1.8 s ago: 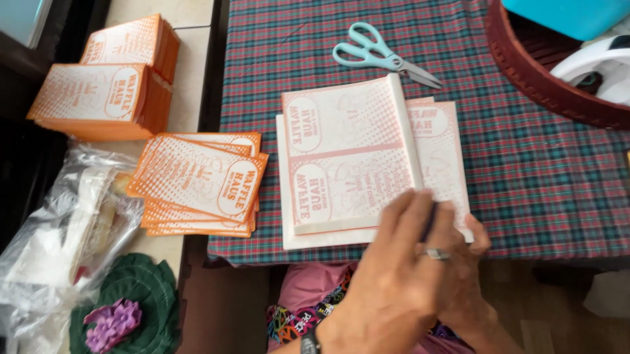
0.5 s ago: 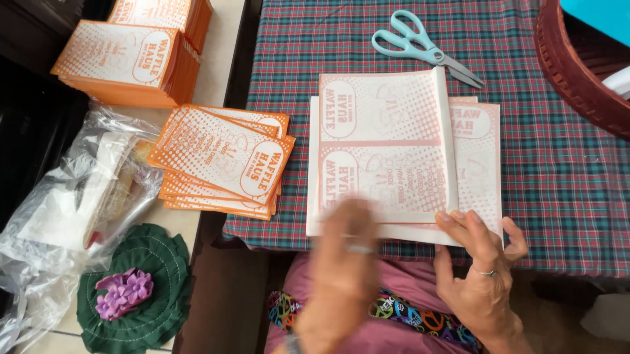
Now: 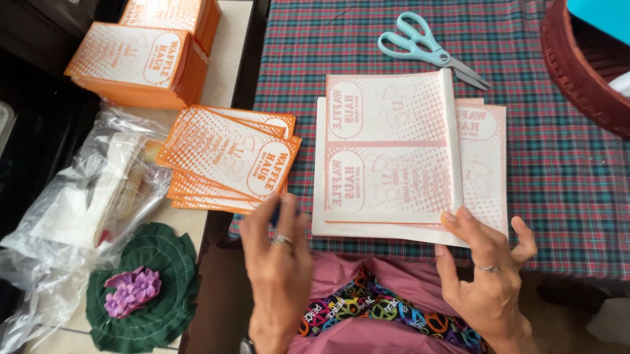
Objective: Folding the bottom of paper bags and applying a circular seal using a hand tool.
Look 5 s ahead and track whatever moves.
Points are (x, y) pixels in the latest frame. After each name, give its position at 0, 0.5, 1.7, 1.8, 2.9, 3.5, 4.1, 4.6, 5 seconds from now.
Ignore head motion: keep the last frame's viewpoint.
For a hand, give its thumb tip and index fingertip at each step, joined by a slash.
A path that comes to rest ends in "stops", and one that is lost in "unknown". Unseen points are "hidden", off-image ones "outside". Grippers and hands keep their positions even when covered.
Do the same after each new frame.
orange and white Waffle Haus paper bag sheet: (391, 147) (390, 146) (374, 171) (373, 170) (361, 254) (373, 269) (380, 271) (377, 266) (396, 274)
round blue-lidded jar: (277, 212) (426, 225) (475, 205) (462, 208) (465, 146) stops
left hand: (300, 216)/(291, 196) (424, 251)/(403, 218) (433, 263)/(438, 245) (435, 257)/(437, 242) (435, 303)/(429, 301) (429, 340)/(404, 289) (398, 344)/(421, 342) (449, 327)/(455, 331) (414, 265)/(409, 233)
right hand: (439, 242)/(461, 214) (423, 245)/(426, 222) (457, 216)/(479, 201) (444, 220)/(461, 203) (432, 234)/(432, 216) (421, 256)/(433, 201) (433, 268)/(449, 241) (423, 279)/(437, 240) (429, 275)/(417, 256)

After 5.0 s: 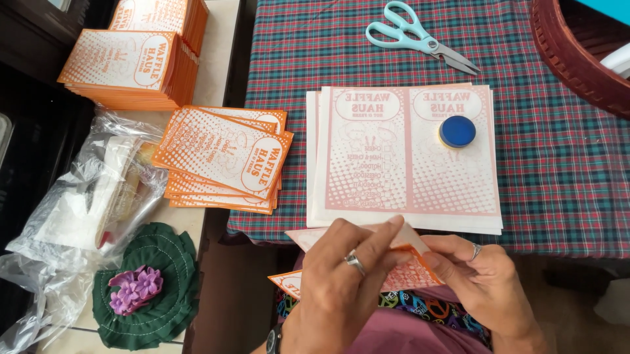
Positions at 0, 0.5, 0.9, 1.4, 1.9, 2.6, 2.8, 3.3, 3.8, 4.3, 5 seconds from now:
orange and white Waffle Haus paper bag sheet: (392, 262) (383, 268) (375, 269) (374, 278) (378, 277) (381, 285) (394, 291) (410, 280) (395, 144) (390, 145) (389, 142)
left hand: (406, 250)/(398, 218) (384, 239)/(385, 231) (370, 246)/(365, 243) (372, 247)/(364, 244) (377, 251)/(369, 244) (372, 260)/(366, 261) (386, 268)/(376, 272) (401, 263)/(391, 264) (358, 210)/(363, 206) (354, 208)/(358, 209) (357, 211)/(364, 205)
right hand: (427, 262)/(415, 243) (428, 274)/(413, 249) (429, 284)/(424, 272) (438, 290)/(433, 283) (440, 287)/(434, 283) (432, 286)/(441, 261) (440, 284)/(450, 263) (469, 273)/(469, 263) (433, 212)/(430, 209) (430, 204)/(425, 208) (426, 209)/(418, 202)

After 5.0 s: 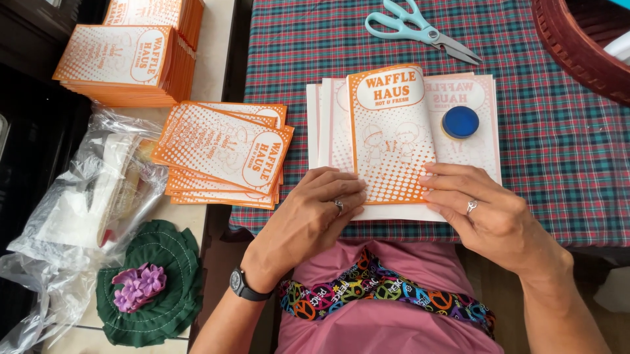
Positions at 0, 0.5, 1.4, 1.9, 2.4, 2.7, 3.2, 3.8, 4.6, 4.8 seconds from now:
orange and white Waffle Haus paper bag sheet: (392, 137) (391, 136) (391, 134) (391, 136) (392, 136) (393, 137) (396, 157) (396, 154) (327, 159) (223, 117)
round blue-lidded jar: (460, 123) (460, 123) (420, 189) (416, 190) (435, 194) (425, 109) (432, 127) (466, 194) (559, 166) (557, 165)
left hand: (361, 207)/(368, 200) (353, 195)/(370, 194) (370, 193)/(367, 196) (368, 196)/(365, 197) (359, 203)/(405, 195) (359, 203)/(405, 198) (359, 227)/(404, 218) (359, 225)/(404, 214) (256, 197)/(263, 183) (151, 142)/(154, 140)
right hand: (431, 203)/(423, 196) (430, 201)/(425, 198) (409, 204)/(406, 186) (398, 203)/(403, 181) (418, 204)/(422, 185) (410, 129)/(416, 104) (417, 144)/(419, 121) (457, 209)/(454, 187) (542, 163)/(560, 145) (539, 163)/(567, 139)

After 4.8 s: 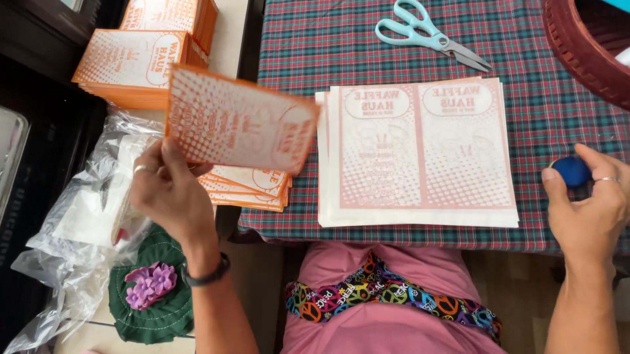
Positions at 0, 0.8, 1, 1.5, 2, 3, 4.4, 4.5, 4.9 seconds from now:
orange and white Waffle Haus paper bag sheet: (239, 121) (239, 140) stops
orange and white Waffle Haus paper bag sheet: (420, 150) (420, 150) (422, 151) (431, 152) (448, 148) (447, 117) (442, 107) (438, 112) (430, 120)
left hand: (170, 144)/(173, 142) (354, 228)/(340, 195) (356, 228)/(343, 199) (361, 225)/(355, 202) (363, 159)/(324, 139) (368, 149)/(365, 140) (361, 149)/(354, 159) (362, 151)/(358, 154) (361, 156)/(337, 182)
right hand: (551, 171)/(581, 147) (492, 234)/(514, 184) (492, 227)/(514, 184) (518, 194)/(534, 170) (546, 191)/(568, 171) (494, 155)/(522, 131) (499, 160)/(514, 148) (502, 162)/(517, 149) (500, 176)/(515, 159)

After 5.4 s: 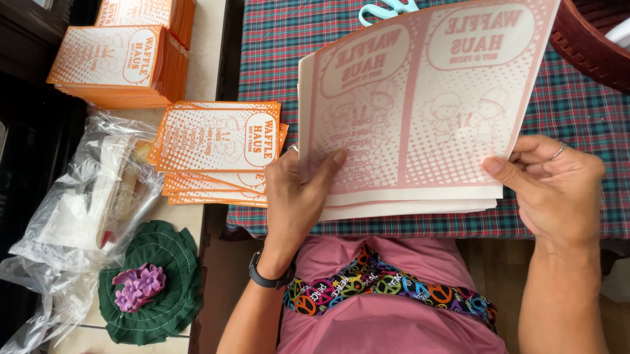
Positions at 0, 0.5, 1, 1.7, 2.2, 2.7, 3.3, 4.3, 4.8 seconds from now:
orange and white Waffle Haus paper bag sheet: (411, 110) (432, 110) (431, 109) (416, 96) (409, 109) (407, 120) (395, 133) stops
left hand: (342, 154)/(334, 172) (350, 161)/(347, 159) (350, 156)/(344, 157) (330, 150)/(316, 172) (336, 152)/(297, 116) (379, 201)/(389, 187) (372, 195)/(379, 196) (372, 201)/(372, 220) (322, 210)/(311, 191)
right hand: (487, 165)/(502, 144) (487, 147)/(515, 118) (467, 140)/(491, 116) (484, 147)/(502, 130) (485, 155)/(503, 138) (487, 160)/(497, 141) (475, 170)/(475, 174) (403, 194)/(408, 196) (404, 196)/(407, 197)

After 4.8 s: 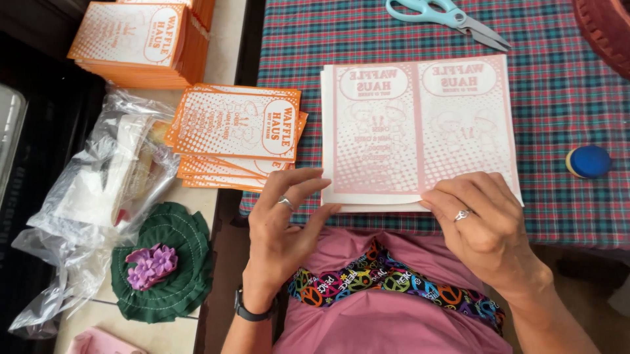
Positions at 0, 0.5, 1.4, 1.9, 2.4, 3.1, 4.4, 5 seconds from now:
left hand: (339, 203)/(329, 182) (328, 203)/(320, 189) (356, 207)/(347, 200) (347, 193)/(341, 191) (349, 188)/(338, 192) (346, 188)/(336, 193) (348, 194)/(373, 187) (373, 230)/(409, 194)
right hand: (422, 194)/(427, 195) (424, 195)/(425, 193) (424, 195)/(428, 196) (424, 193)/(431, 197) (428, 189)/(429, 183) (427, 189)/(429, 187) (426, 188)/(430, 190) (432, 189)/(441, 181)

